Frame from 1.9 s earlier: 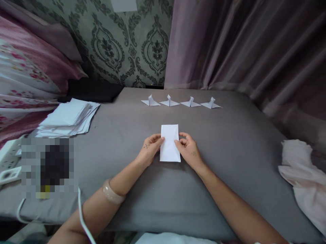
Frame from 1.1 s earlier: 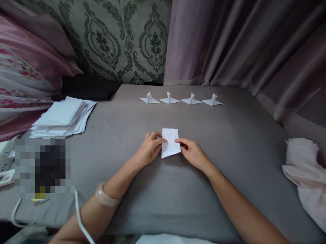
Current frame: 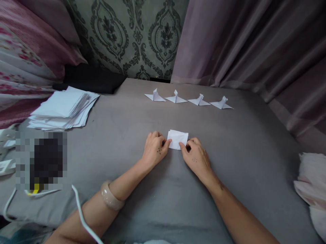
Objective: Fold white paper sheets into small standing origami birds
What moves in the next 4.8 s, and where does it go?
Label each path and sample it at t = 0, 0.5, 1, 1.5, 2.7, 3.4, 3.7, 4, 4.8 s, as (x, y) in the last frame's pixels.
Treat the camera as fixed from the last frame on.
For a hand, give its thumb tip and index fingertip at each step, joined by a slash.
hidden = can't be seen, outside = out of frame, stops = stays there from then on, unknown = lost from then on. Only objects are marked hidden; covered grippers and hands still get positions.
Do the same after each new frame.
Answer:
left hand: (170, 140)/(166, 146) (170, 141)/(166, 146) (170, 141)/(166, 146) (171, 141)/(166, 146) (166, 146)/(173, 142) (175, 153)/(173, 147) (174, 155)/(174, 150) (168, 149)/(167, 149) (167, 142)/(166, 145)
right hand: (181, 143)/(184, 150) (179, 143)/(185, 149) (180, 144)/(184, 149) (180, 143)/(184, 148) (182, 149)/(183, 141) (185, 152)/(183, 143) (182, 152)/(176, 147) (182, 151)/(177, 149) (182, 148)/(180, 148)

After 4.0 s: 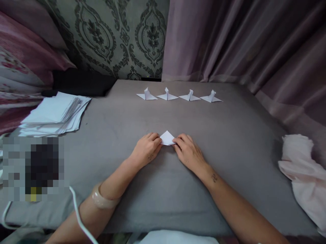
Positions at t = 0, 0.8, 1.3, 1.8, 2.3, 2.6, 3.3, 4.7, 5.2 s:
left hand: (162, 143)/(162, 145) (161, 137)/(160, 141) (161, 137)/(160, 140) (161, 137)/(158, 141) (161, 138)/(157, 140) (162, 138)/(157, 140) (161, 139)/(167, 138) (160, 141)/(162, 138) (162, 141)/(161, 136)
right hand: (175, 145)/(171, 143) (176, 141)/(173, 142) (175, 139)/(176, 143) (173, 138)/(176, 143) (174, 138)/(178, 141) (175, 139)/(179, 141) (172, 139)/(170, 137) unknown

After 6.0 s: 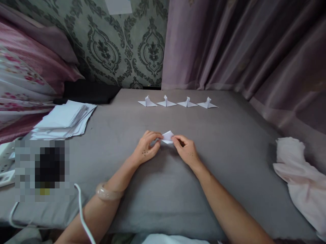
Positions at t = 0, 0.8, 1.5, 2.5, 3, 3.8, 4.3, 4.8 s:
white origami paper sheet: (168, 138) (167, 140) (166, 142) (170, 138) (166, 134) (164, 133) (165, 139) (160, 137)
left hand: (161, 139)/(164, 139) (165, 142)/(164, 133) (164, 144)/(166, 136) (171, 151)/(166, 128) (165, 141)/(161, 125) (153, 131)/(156, 130) (156, 132)/(154, 132) (149, 135)/(149, 127)
right hand: (174, 139)/(170, 139) (170, 142)/(171, 132) (174, 139)/(174, 136) (174, 135)/(174, 140) (181, 133)/(167, 129) (176, 137)/(176, 129) (179, 136)/(177, 130) (170, 144)/(163, 139)

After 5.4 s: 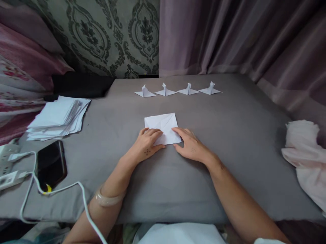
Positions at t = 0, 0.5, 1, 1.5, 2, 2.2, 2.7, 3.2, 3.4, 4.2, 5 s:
white origami paper sheet: (163, 128) (160, 125) stops
left hand: (166, 147)/(165, 134) (170, 143)/(169, 137) (166, 134)/(165, 136) (166, 130)/(165, 131) (166, 130)/(165, 131) (166, 130)/(164, 131) (166, 130)/(164, 131) (166, 130)/(165, 131) (166, 130)/(165, 131) (164, 129)/(165, 126) (158, 137)/(163, 122)
right hand: (176, 143)/(170, 129) (177, 138)/(172, 132) (179, 135)/(177, 136) (180, 133)/(180, 136) (180, 133)/(180, 135) (180, 133)/(180, 135) (180, 133)/(180, 136) (183, 133)/(184, 133) (186, 134)/(186, 133) (169, 132)/(172, 130) (169, 134)/(172, 129)

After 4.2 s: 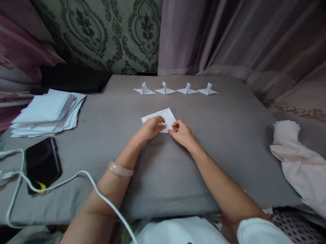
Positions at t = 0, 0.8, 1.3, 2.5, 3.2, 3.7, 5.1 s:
white origami paper sheet: (162, 119) (163, 121) (166, 120) (168, 120) stops
left hand: (165, 127)/(165, 124) (159, 134)/(164, 119) (161, 127)/(169, 116) (165, 136)/(169, 137) (169, 132)/(168, 131) (170, 132)/(168, 133) (170, 132)/(171, 134)
right hand: (169, 130)/(173, 127) (169, 131)/(173, 127) (169, 131)/(172, 127) (171, 130)/(173, 125) (183, 120)/(182, 127) (180, 128)/(181, 127) (184, 132)/(180, 133)

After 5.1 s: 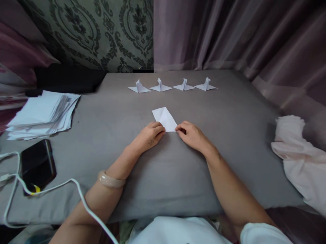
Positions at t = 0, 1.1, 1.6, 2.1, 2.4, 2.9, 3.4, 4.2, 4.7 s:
white origami paper sheet: (165, 119) (164, 118) (164, 119) (164, 120) (165, 119) (157, 116) stops
left hand: (164, 131)/(166, 133) (159, 133)/(170, 133) (152, 134)/(162, 136) (150, 131)/(158, 135) (149, 127)/(155, 129) (160, 132)/(166, 128) (157, 134)/(161, 134) (162, 127)/(160, 129) (161, 127)/(157, 132)
right hand: (180, 131)/(175, 132) (172, 129)/(168, 127) (164, 131)/(168, 126) (176, 126)/(174, 122) (174, 124)/(177, 127) (174, 127)/(167, 127) (173, 130)/(169, 130) (173, 130)/(173, 130) (177, 129)/(175, 131)

